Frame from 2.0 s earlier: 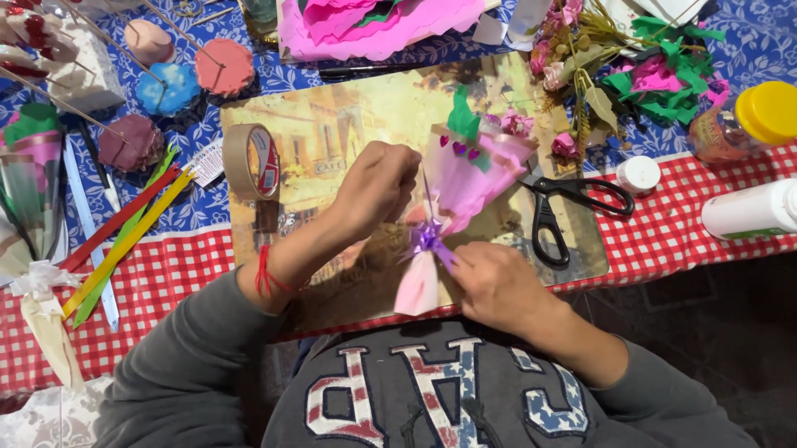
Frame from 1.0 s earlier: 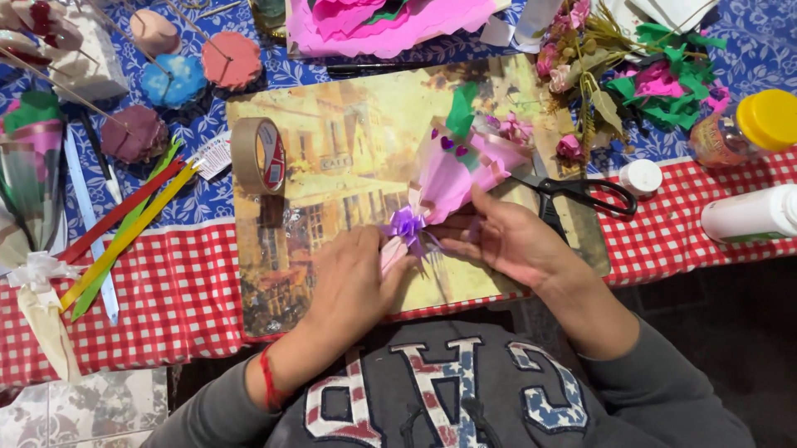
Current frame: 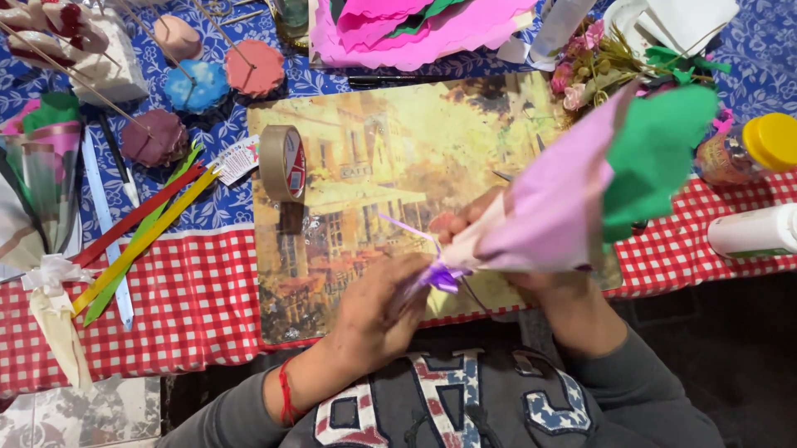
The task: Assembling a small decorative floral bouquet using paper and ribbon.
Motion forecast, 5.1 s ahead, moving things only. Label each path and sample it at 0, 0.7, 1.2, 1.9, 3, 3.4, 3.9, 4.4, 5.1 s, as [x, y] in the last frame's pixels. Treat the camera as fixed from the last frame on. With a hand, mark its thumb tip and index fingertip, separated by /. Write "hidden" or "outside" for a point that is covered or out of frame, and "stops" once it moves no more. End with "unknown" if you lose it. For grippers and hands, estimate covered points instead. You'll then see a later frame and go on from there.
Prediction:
pink paper-wrapped bouquet with purple ribbon bow: [554, 205] [535, 189] [509, 185] [475, 165] [485, 172] [461, 154] [440, 149] [435, 140] [435, 135]
left hand: [423, 294]/[423, 260] [423, 306]/[434, 272] [420, 290]/[426, 258] [417, 273]/[428, 253] [430, 281]/[412, 259] [419, 268]/[403, 232] [409, 273]/[413, 252] [389, 259]/[408, 243] [377, 241]/[396, 239]
right hand: [529, 232]/[481, 214] [487, 248]/[473, 232] [469, 251]/[451, 240] [459, 273]/[450, 240] [421, 262]/[431, 238] [433, 259]/[437, 233] [439, 269]/[432, 252] [448, 271]/[445, 274] [456, 430]/[464, 412]

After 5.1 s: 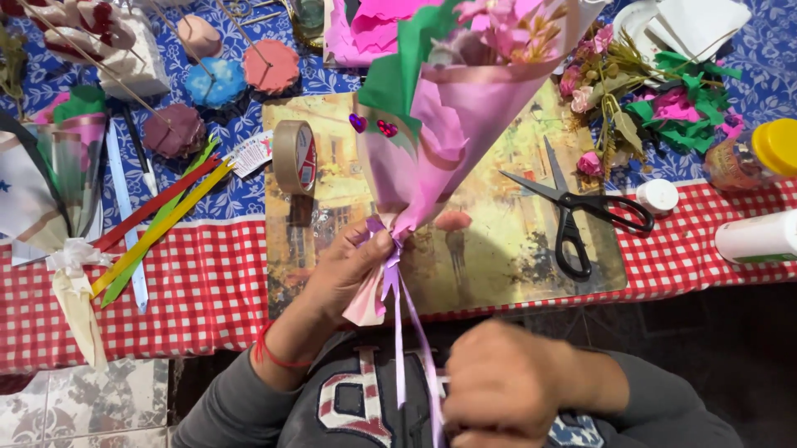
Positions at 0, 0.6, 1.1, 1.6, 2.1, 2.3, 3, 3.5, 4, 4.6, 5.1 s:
pink paper-wrapped bouquet with purple ribbon bow: [442, 131] [456, 131] [487, 155] [462, 143] [469, 143] [482, 150] [454, 142] [463, 159] [455, 147] [450, 142] [456, 138]
black-handled scissors: [575, 212] [575, 212] [575, 212] [575, 212] [575, 212] [575, 212] [566, 201] [562, 202] [594, 261] [568, 356] [564, 250]
left hand: [383, 236]/[401, 234] [392, 239]/[414, 227] [406, 257]/[430, 237] [393, 254]/[409, 235] [385, 246]/[414, 241] [391, 251]/[416, 253] [404, 238]/[409, 253] [408, 239]/[421, 243] [406, 226]/[415, 239] [397, 239]/[394, 235] [404, 238]/[401, 232]
right hand: [458, 425]/[466, 406] [421, 287]/[412, 278] [430, 299]/[432, 294] [463, 284]/[456, 277] [419, 350]/[415, 339] [440, 294]/[433, 278] [550, 205]/[558, 193] [559, 215]/[562, 192] [590, 256]/[577, 226] [536, 369]/[497, 298] [544, 271]/[554, 241]

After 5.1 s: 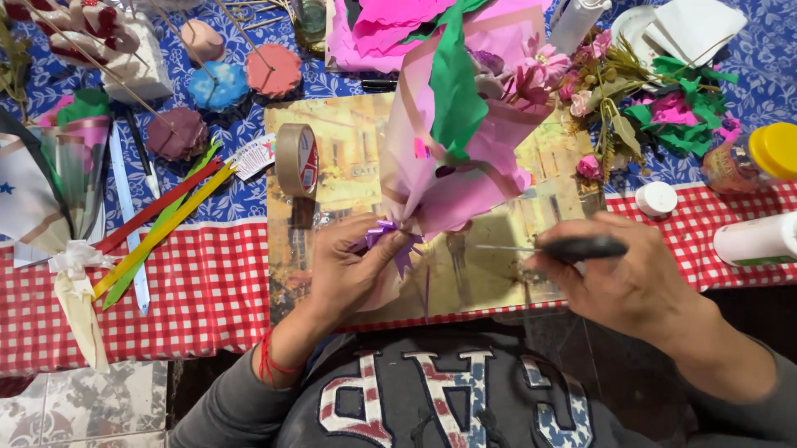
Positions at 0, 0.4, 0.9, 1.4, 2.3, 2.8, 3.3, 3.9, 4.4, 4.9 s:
pink paper-wrapped bouquet with purple ribbon bow: [455, 137] [459, 149] [466, 133] [456, 129] [449, 116] [455, 124] [429, 105] [401, 97] [443, 118] [460, 127]
black-handled scissors: [563, 249] [542, 251] [509, 243] [484, 277] [531, 199] [505, 207] [485, 245] [533, 347] [495, 223] [500, 223]
left hand: [403, 237]/[400, 231] [408, 230]/[416, 240] [409, 218]/[431, 223] [410, 216]/[419, 235] [398, 219]/[413, 236] [410, 225]/[414, 250] [393, 214]/[405, 232] [379, 203]/[389, 230] [405, 221]/[400, 251] [414, 225]/[422, 245]
right hand: [543, 270]/[553, 240] [508, 234]/[514, 235] [454, 250]/[494, 233] [422, 319]/[476, 262] [469, 222]/[510, 202] [438, 232]/[487, 199] [431, 277]/[468, 245] [484, 411]/[521, 337] [436, 251]/[478, 219] [432, 252]/[474, 222]

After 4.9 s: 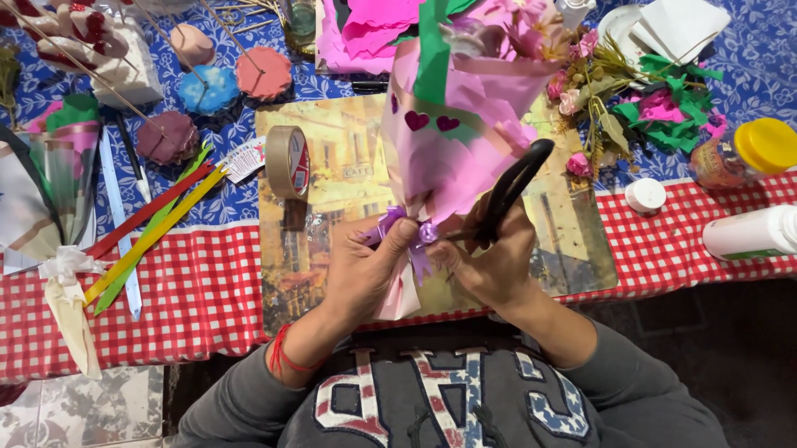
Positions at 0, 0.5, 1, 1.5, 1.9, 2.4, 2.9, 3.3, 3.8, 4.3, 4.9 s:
pink paper-wrapped bouquet with purple ribbon bow: [455, 127] [457, 127] [429, 111] [466, 128] [467, 133] [427, 108] [443, 112] [443, 109] [404, 96] [450, 123] [447, 124]
black-handled scissors: [494, 221] [491, 261] [557, 249] [516, 247] [495, 245] [546, 348] [514, 220] [489, 256] [560, 332] [509, 238] [515, 242]
left hand: [410, 224]/[417, 244] [409, 225]/[417, 235] [386, 212]/[402, 222] [402, 221]/[440, 226] [407, 226]/[421, 245] [379, 209]/[393, 230] [392, 214]/[406, 238] [398, 209]/[410, 231] [375, 198]/[380, 226] [401, 223]/[408, 231] [403, 224]/[406, 228]
right hand: [428, 251]/[469, 221] [451, 295]/[475, 266] [495, 292]/[541, 248] [433, 262]/[503, 234] [432, 278]/[464, 218] [513, 436]/[532, 351] [451, 263]/[495, 213] [423, 304]/[470, 250] [508, 385]/[535, 329] [475, 239]/[499, 188] [440, 368]/[450, 394]

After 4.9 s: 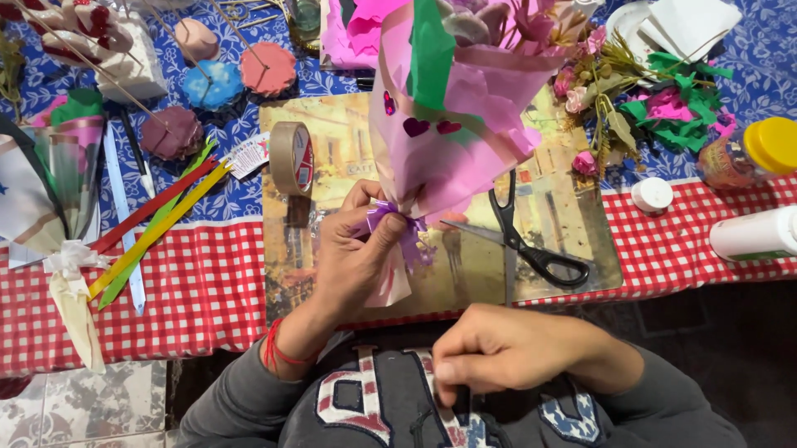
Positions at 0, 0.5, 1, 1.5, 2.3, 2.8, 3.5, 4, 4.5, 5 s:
pink paper-wrapped bouquet with purple ribbon bow: [451, 122] [461, 131] [456, 124] [441, 121] [442, 123] [470, 134] [463, 130] [469, 133] [430, 113] [458, 128]
left hand: [406, 222]/[409, 226] [417, 232]/[416, 233] [413, 225]/[411, 222] [407, 222]/[406, 222] [404, 224]/[401, 226] [421, 233]/[419, 231] [414, 227]/[413, 227] [419, 232]/[417, 230] [396, 216]/[394, 220] [407, 228]/[411, 241]
right hand: [442, 367]/[453, 393] [440, 244]/[449, 203] [445, 294]/[459, 283] [437, 357]/[440, 331] [481, 246]/[480, 234] [426, 250]/[429, 220] [487, 310]/[496, 324] [441, 246]/[458, 220] [494, 291]/[491, 285] [480, 256]/[469, 244]

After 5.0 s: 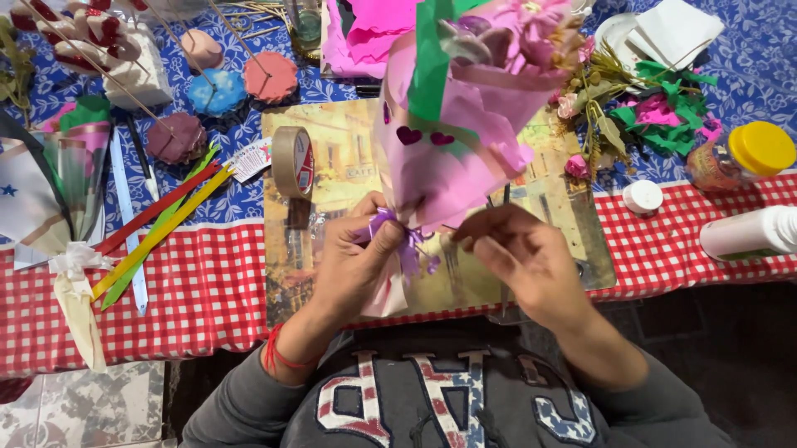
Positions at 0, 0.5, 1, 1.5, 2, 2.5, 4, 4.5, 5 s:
pink paper-wrapped bouquet with purple ribbon bow: [451, 131] [486, 152] [512, 172] [514, 158] [618, 206] [655, 248] [459, 174] [422, 244] [406, 208]
left hand: [401, 229]/[405, 242] [416, 253]/[423, 248] [440, 257]/[437, 257] [441, 275]/[446, 254] [445, 290]/[444, 248] [455, 296]/[452, 268] [365, 291]/[386, 184] [343, 307]/[423, 143] [367, 87]/[411, 96]
right hand: [474, 257]/[463, 245] [508, 226]/[498, 166] [482, 225]/[466, 215] [465, 215]/[453, 196] [577, 226]/[541, 228] [616, 277]/[565, 263] [458, 218]/[438, 163] [445, 285]/[415, 264] [435, 219]/[422, 220]

